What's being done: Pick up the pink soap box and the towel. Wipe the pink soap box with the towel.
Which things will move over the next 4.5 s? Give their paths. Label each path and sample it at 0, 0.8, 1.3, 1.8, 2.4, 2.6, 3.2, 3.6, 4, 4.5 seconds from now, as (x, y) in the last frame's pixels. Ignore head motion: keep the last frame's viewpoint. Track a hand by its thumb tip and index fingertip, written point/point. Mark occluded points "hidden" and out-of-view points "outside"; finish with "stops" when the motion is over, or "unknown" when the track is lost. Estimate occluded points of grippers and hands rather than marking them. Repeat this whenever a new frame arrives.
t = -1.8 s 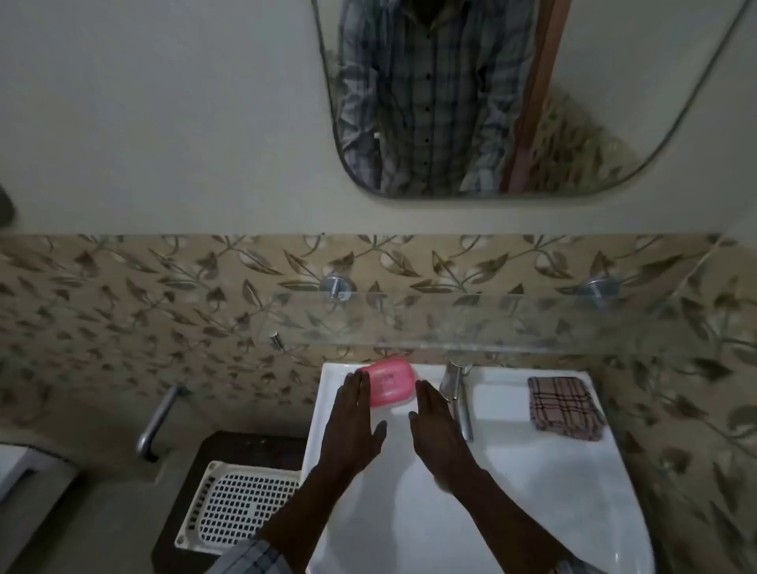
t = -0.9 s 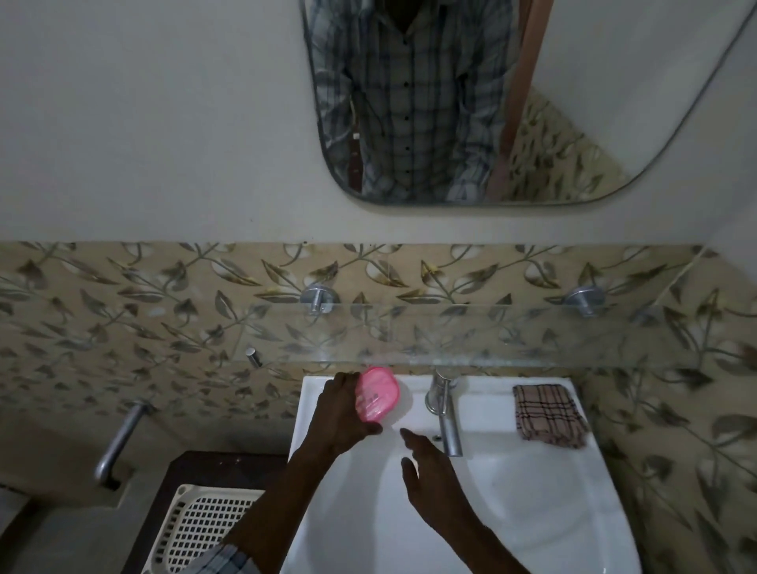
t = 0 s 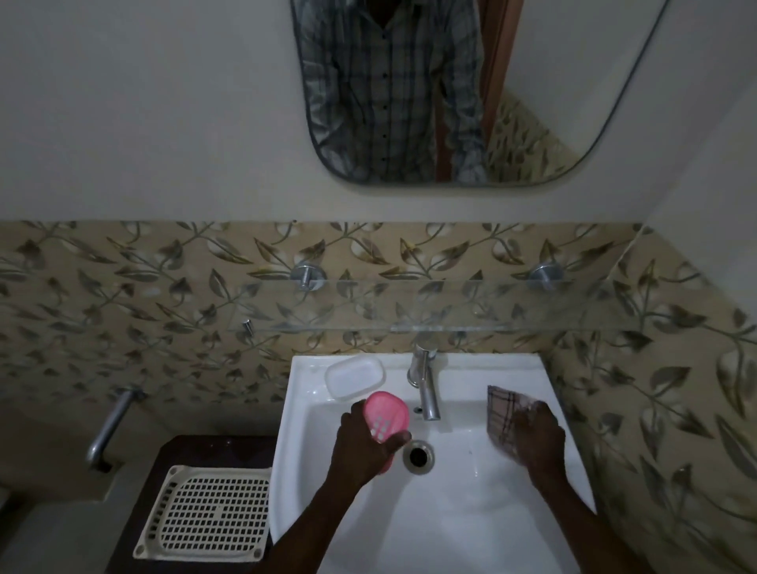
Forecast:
pink soap box: (386, 420) (418, 511) (389, 478) (392, 471) (388, 433) (388, 436) (390, 427) (402, 437) stops
plaid towel: (511, 417) (447, 478) (418, 455) (413, 439) (401, 467) (402, 454) (432, 407) (424, 429) (425, 446) (418, 464)
left hand: (404, 434)/(369, 405) (417, 483)/(443, 483) (373, 412)/(418, 437) (383, 407)/(426, 436) (379, 394)/(416, 419) (381, 393)/(421, 416) (388, 388)/(423, 401) (397, 389)/(433, 409) (405, 394)/(437, 411) (400, 394)/(432, 411)
right hand: (523, 412)/(525, 414) (425, 484)/(445, 468) (427, 465)/(408, 462) (424, 463)/(398, 441) (422, 480)/(392, 453) (437, 472)/(403, 461) (453, 444)/(417, 437) (440, 468)/(410, 428) (442, 463)/(417, 417) (448, 444)/(411, 431)

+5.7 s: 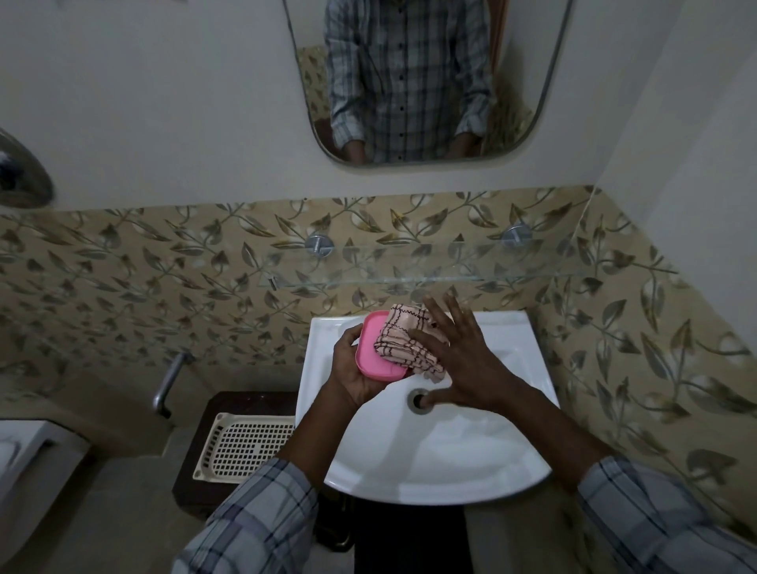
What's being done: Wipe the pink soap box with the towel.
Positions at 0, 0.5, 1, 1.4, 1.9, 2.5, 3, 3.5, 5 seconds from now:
pink soap box: (377, 348) (386, 350) (393, 358) (396, 360) (392, 353) (387, 345) (385, 347) (387, 342) (371, 334)
plaid towel: (408, 338) (398, 350) (391, 360) (416, 333) (427, 327) (416, 339) (412, 371) (417, 363) (389, 335)
left hand: (379, 326)/(412, 330) (385, 320)/(416, 332) (399, 326)/(424, 338) (384, 326)/(417, 341) (378, 326)/(407, 333) (385, 317)/(414, 327) (383, 318)/(416, 332) (372, 315)/(398, 323) (376, 323)/(408, 343)
right hand: (416, 382)/(411, 326) (423, 361)/(389, 333) (410, 357)/(392, 344) (429, 338)/(423, 325) (427, 322)/(430, 327) (419, 331)/(414, 326) (421, 362)/(409, 349) (434, 374)/(417, 352) (382, 353)/(401, 336)

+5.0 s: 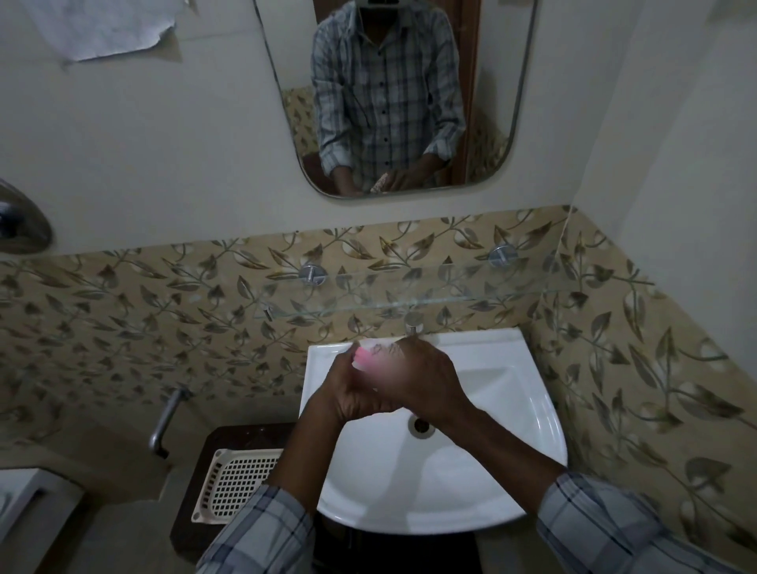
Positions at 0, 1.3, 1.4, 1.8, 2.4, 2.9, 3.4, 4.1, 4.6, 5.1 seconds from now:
pink soap box: (365, 359) (375, 366) (380, 384) (373, 373) (370, 360) (366, 371) (364, 368) (349, 388) (363, 382) (368, 370)
plaid towel: (383, 359) (392, 386) (394, 372) (400, 410) (390, 383) (396, 396) (386, 356) (375, 389) (376, 414) (387, 402)
left hand: (370, 348)/(403, 366) (377, 347)/(397, 357) (378, 349)/(397, 349) (368, 346)/(388, 358) (365, 340)/(381, 346) (354, 345)/(384, 355) (358, 344)/(364, 331) (355, 366)/(388, 384) (370, 353)/(388, 373) (362, 346)/(377, 355)
right hand: (377, 377)/(395, 360) (382, 381)/(385, 376) (384, 359)/(387, 355) (401, 407)/(388, 396) (387, 378)/(381, 372) (404, 390)/(388, 377) (374, 349)/(376, 344) (361, 409)/(375, 381) (393, 426)/(368, 399) (382, 411)/(377, 400)

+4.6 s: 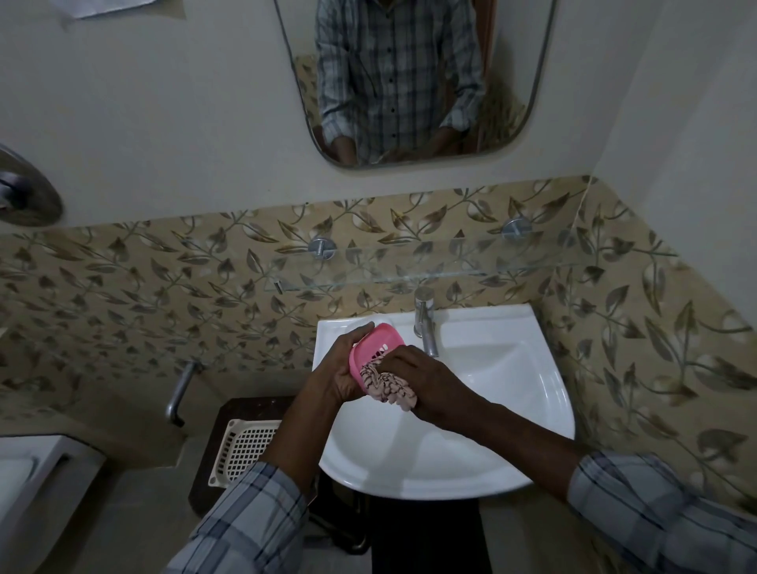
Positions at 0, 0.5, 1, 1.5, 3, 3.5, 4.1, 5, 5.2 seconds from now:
pink soap box: (375, 354) (379, 343) (373, 332) (368, 333) (374, 356) (374, 352) (381, 335) (376, 339) (373, 352)
plaid towel: (388, 385) (399, 373) (389, 355) (391, 352) (367, 359) (400, 330) (418, 363) (391, 335) (394, 359)
left hand: (381, 325)/(399, 345) (374, 319)/(388, 328) (363, 317)/(387, 325) (362, 315)/(383, 316) (360, 336)/(387, 339) (356, 326)/(384, 330) (352, 317)/(356, 312) (366, 307)/(398, 323) (370, 314)/(400, 329)
right hand: (404, 396)/(380, 370) (394, 381)/(389, 371) (394, 363)/(384, 354) (380, 346)/(381, 344) (381, 361)/(361, 335) (413, 339)/(391, 319) (407, 357)/(413, 340) (397, 348)/(387, 332) (394, 347)/(391, 343)

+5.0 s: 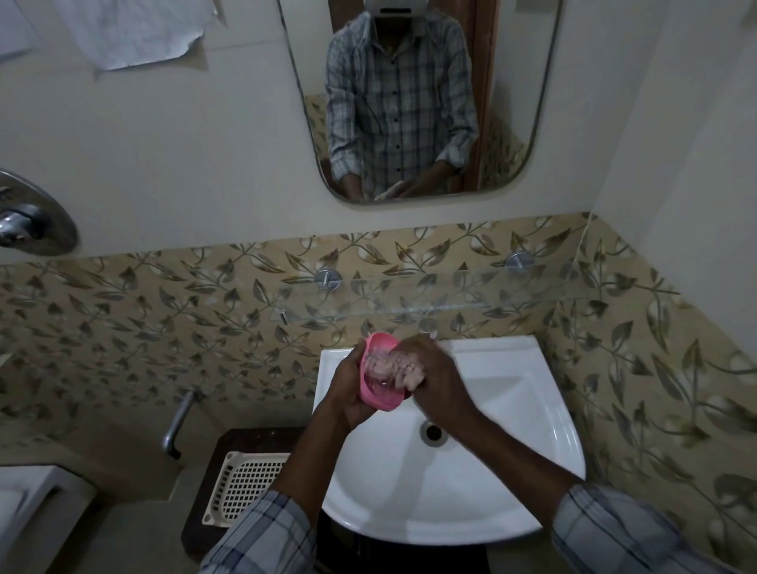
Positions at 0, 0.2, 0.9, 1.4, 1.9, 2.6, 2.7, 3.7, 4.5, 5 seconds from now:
pink soap box: (381, 372) (377, 385) (383, 383) (376, 367) (381, 392) (368, 351) (368, 358) (366, 394) (359, 356) (366, 372)
plaid towel: (396, 369) (398, 393) (400, 399) (391, 409) (402, 367) (390, 380) (392, 374) (393, 414) (372, 381) (388, 399)
left hand: (371, 339)/(403, 355) (375, 346)/(405, 362) (368, 353)/(398, 370) (365, 339)/(388, 355) (376, 354)/(403, 368) (357, 342)/(391, 341) (361, 346)/(390, 340) (373, 355)/(403, 383) (351, 329)/(373, 331) (354, 341)/(388, 352)
right hand: (402, 382)/(392, 365) (399, 381)/(396, 377) (408, 406)/(397, 402) (399, 400)/(384, 395) (411, 375)/(400, 373) (387, 369)/(378, 369) (391, 360)/(381, 356) (404, 414)/(385, 394) (373, 390)/(359, 381) (384, 391)/(374, 379)

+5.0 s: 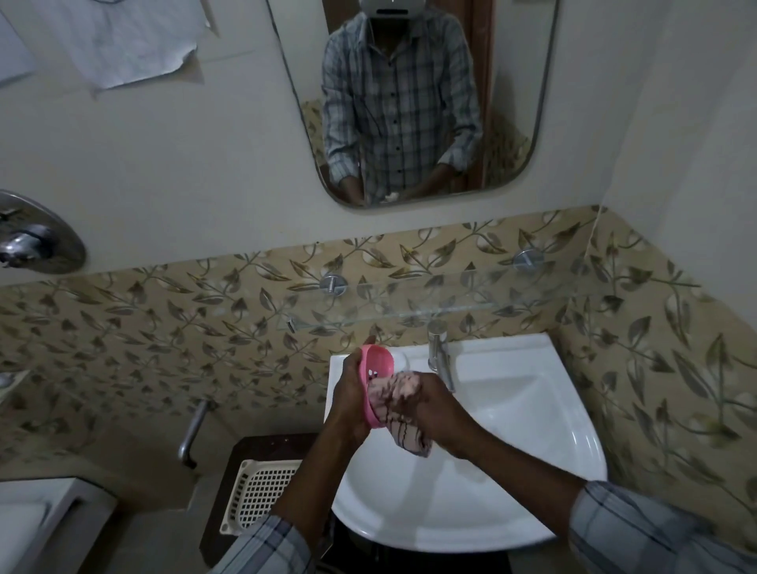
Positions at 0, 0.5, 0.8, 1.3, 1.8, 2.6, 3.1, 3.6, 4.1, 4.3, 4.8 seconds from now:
pink soap box: (375, 379) (372, 407) (383, 416) (383, 421) (391, 419) (387, 406) (373, 400) (378, 401) (383, 408) (387, 419) (394, 402)
plaid towel: (399, 406) (425, 371) (404, 380) (404, 398) (401, 395) (431, 349) (392, 407) (395, 410) (405, 387) (408, 397) (402, 375)
left hand: (362, 347)/(397, 357) (359, 373)/(392, 385) (372, 376)/(408, 370) (375, 374)/(414, 371) (383, 374)/(418, 380) (374, 376)/(407, 390) (382, 366)/(414, 381) (386, 373)/(416, 390) (388, 373)/(416, 386) (390, 381)/(418, 393) (372, 368)/(406, 373)
right hand: (394, 398)/(383, 386) (427, 360)/(413, 354) (402, 389)/(407, 350) (420, 363)/(411, 345) (422, 394)/(410, 377) (422, 364)/(421, 346) (418, 412)/(383, 396) (422, 413)/(395, 399) (432, 408)/(403, 398) (427, 401)/(410, 400) (402, 372)/(393, 367)

